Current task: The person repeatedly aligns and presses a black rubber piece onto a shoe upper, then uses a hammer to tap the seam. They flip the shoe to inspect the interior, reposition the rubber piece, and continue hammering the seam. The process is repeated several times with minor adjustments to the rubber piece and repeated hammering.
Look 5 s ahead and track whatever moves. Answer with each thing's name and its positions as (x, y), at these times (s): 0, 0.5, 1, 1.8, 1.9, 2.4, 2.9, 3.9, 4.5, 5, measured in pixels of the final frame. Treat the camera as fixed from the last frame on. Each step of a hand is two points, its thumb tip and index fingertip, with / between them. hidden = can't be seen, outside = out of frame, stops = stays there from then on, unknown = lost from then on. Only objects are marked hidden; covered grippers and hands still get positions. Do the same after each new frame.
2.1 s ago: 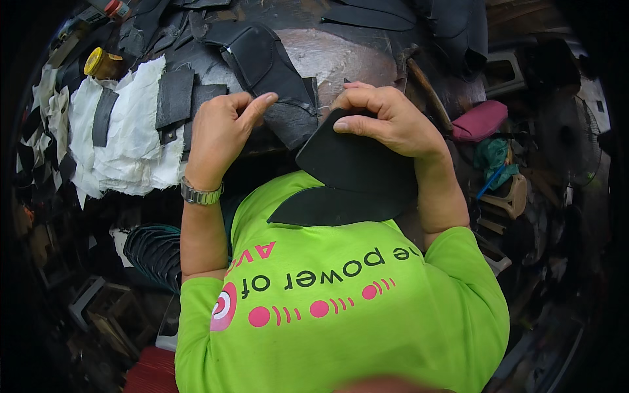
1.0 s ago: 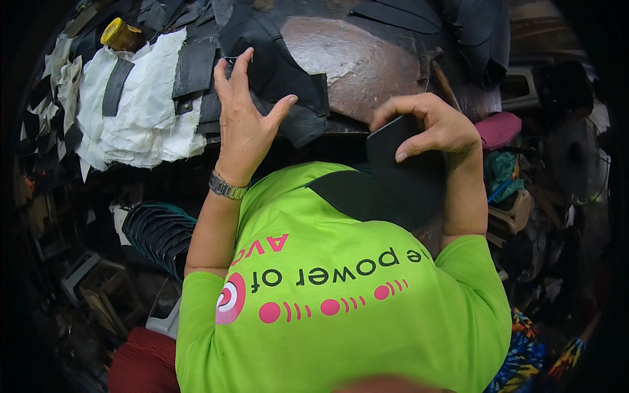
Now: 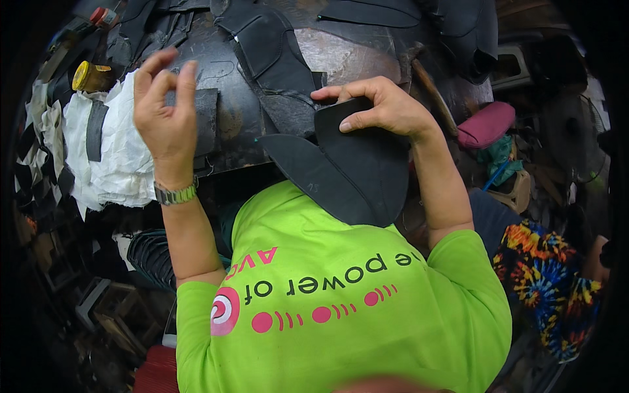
black rubber toe piece with teal lining: (352, 172) (358, 156) (350, 134) (349, 139) (344, 136) (343, 132) (343, 131) (349, 127) (353, 127) (347, 124)
left hand: (205, 64)/(194, 46) (301, 156)/(304, 97) (314, 121)/(298, 96) (314, 122)/(304, 104) (314, 118)/(305, 103) (308, 115)/(301, 102) (308, 113)/(300, 100) (311, 108)/(300, 96) (314, 106)/(304, 93) (312, 117)/(301, 98)
right hand: (344, 131)/(338, 116) (374, 102)/(368, 79) (350, 94)/(355, 80) (356, 100)/(361, 86) (350, 103)/(358, 91) (345, 98)/(351, 87) (345, 94)/(347, 80) (346, 93)/(346, 81) (342, 85)/(348, 77) (349, 95)/(347, 80)

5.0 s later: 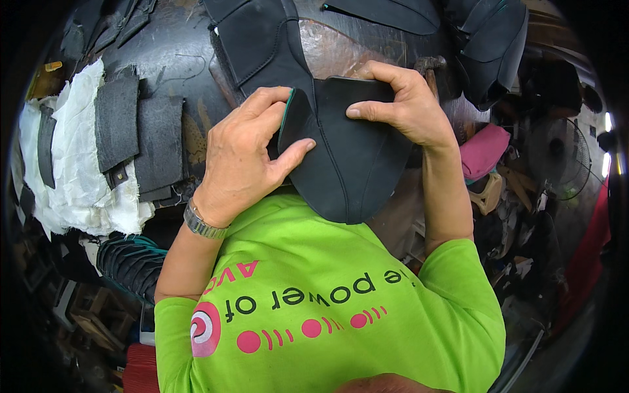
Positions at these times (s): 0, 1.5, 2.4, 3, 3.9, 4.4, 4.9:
black rubber toe piece with teal lining: (344, 149) (349, 149) (346, 151) (333, 152) (306, 173) (302, 178) (302, 172)
black stitched shoe upper heel section: (255, 44) (255, 44) (254, 30) (225, 57) (273, 41) (273, 45) (267, 41)
left hand: (302, 137)/(291, 111) (316, 120)/(296, 102) (306, 116)/(287, 88) (281, 144)/(265, 134) (271, 148)/(244, 144) (247, 136)/(221, 134) (229, 123)/(210, 130)
right hand: (350, 112)/(348, 91) (339, 88)/(354, 80) (315, 64)/(335, 45) (301, 118)/(303, 100) (283, 136)/(308, 116) (280, 146)/(282, 117) (277, 137)/(306, 124)

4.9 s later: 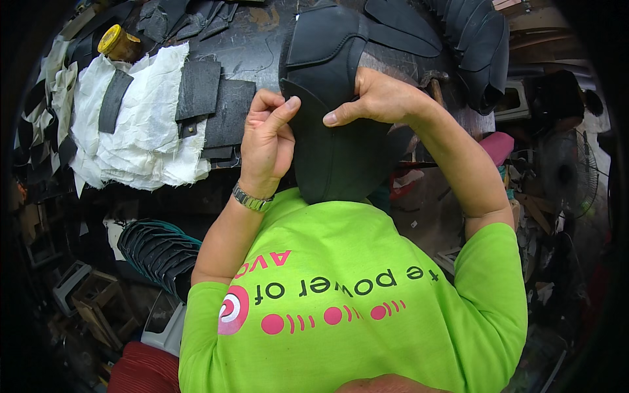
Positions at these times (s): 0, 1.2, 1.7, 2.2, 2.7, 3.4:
black stitched shoe upper heel section: (324, 49) (317, 44) (330, 38) (326, 39) (324, 43) (331, 34)
claw hammer with wooden handle: (435, 88) (435, 88) (435, 88) (445, 87) (413, 101) (362, 94)
left hand: (292, 102)/(277, 105) (290, 84)/(293, 70) (310, 73)/(297, 65) (307, 76)/(293, 53) (307, 76)/(296, 53) (304, 60)/(296, 46)
right hand: (324, 122)/(345, 119) (313, 106)/(355, 107) (354, 84)/(377, 76) (441, 101)/(447, 82) (385, 141)/(386, 109) (375, 109)/(371, 84)

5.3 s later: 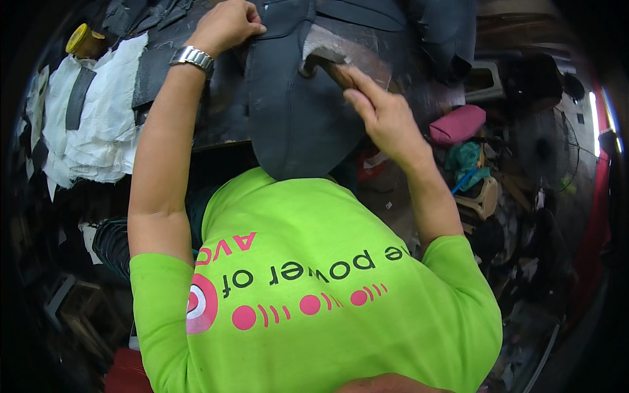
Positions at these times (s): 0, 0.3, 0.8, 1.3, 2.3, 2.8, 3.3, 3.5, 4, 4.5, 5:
black rubber toe piece with teal lining: (300, 118) (302, 116) (312, 132) (316, 174) (289, 132) (296, 112) (299, 115) (297, 114) (294, 116) (292, 132) (289, 131)
black stitched shoe upper heel section: (285, 20) (286, 16) (273, 20) outside (263, 17) (269, 28) (280, 29) (280, 29) (284, 29) (282, 40) (280, 40)
claw hammer with wooden handle: (336, 73) (348, 64) hidden hidden (406, 85) stops
left hand: (259, 26)/(246, 25) (254, 24)/(246, 15) (352, 95)/(334, 72) (337, 153)/(297, 124) (263, 16)/(263, 26) (280, 49)/(280, 49) (286, 60)/(285, 55) (289, 61)/(289, 56) (290, 52)/(282, 62) (295, 90)/(286, 62) (291, 95)/(284, 71)
right hand: (350, 93)/(348, 68) (356, 81)/(355, 64) (414, 45)/(406, 33) (358, 1)/outside (297, 150)/(300, 125) (305, 109)/(303, 90) (309, 111)/(310, 92) (308, 110)/(308, 92) (305, 104)/(306, 85) (288, 111)/(289, 90) (324, 98)/(340, 90)

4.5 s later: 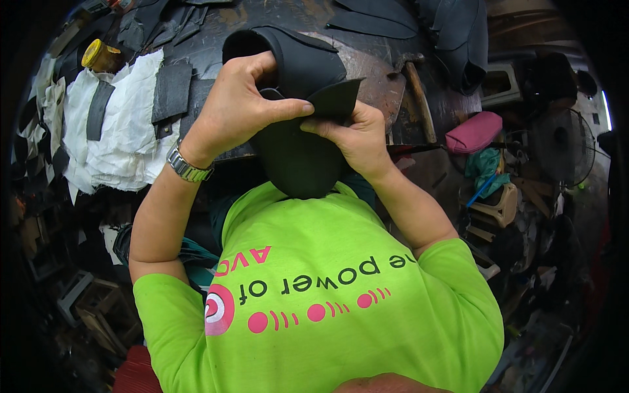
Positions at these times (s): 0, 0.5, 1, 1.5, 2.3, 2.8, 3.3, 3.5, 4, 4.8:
black rubber toe piece with teal lining: (307, 147) (303, 147) (304, 145) (303, 145) (303, 143) (308, 138) (310, 143) (309, 145) (317, 147) (314, 162)
black stitched shoe upper heel section: (293, 57) (290, 58) (291, 58) (283, 57) (277, 58) (290, 51) (281, 58) (275, 65) (273, 74) (279, 85)
left hand: (307, 107)/(298, 79) (304, 112)/(297, 88) (299, 117)/(298, 89) (297, 119)/(298, 88) (292, 117)/(290, 85) (287, 121)/(256, 91) (282, 132)/(270, 111) (283, 139)/(270, 120) (290, 157)/(285, 151) (285, 148)/(271, 141)
right hand: (302, 127)/(303, 105) (336, 114)/(351, 106) (335, 97)/(348, 92) (331, 87)/(327, 58) (328, 73)/(325, 65) (315, 85)/(308, 79) (302, 94)/(292, 95) (293, 99)/(287, 100) (291, 113)/(291, 106) (307, 152)/(293, 123)

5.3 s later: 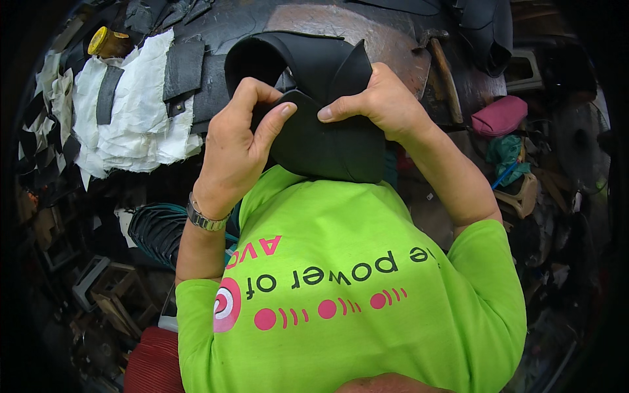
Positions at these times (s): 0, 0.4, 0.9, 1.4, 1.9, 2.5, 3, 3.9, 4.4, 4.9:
black rubber toe piece with teal lining: (329, 136) (325, 135) (324, 136) (327, 133) (329, 127) (323, 35) (331, 37) (369, 49) (376, 46) (370, 46)
black stitched shoe upper heel section: (297, 57) (290, 59) (289, 57) (295, 52) (295, 44) outside outside (291, 38) (300, 32) (307, 45)
claw hammer with wooden handle: (445, 78) (445, 78) (445, 78) (445, 78) (445, 78) (445, 78) (445, 78) (440, 56) (336, 58) (404, 54)
left hand: (291, 113)/(274, 108) (282, 111)/(267, 116) (282, 101)/(264, 106) (288, 97)/(273, 94) (295, 92)/(287, 85) (289, 6)/outside outside (289, 22)/(280, 7) (282, 17)/(283, 7) (304, 24)/(297, 3)
right hand: (322, 117)/(317, 95) (318, 118)/(310, 96) (319, 122)/(307, 99) (320, 115)/(312, 88) (327, 113)/(311, 80) (368, 13)/(361, 6) (359, 5)/(353, 1) (434, 67)/(450, 42) (349, 77)/(339, 42) (399, 88)/(403, 58)

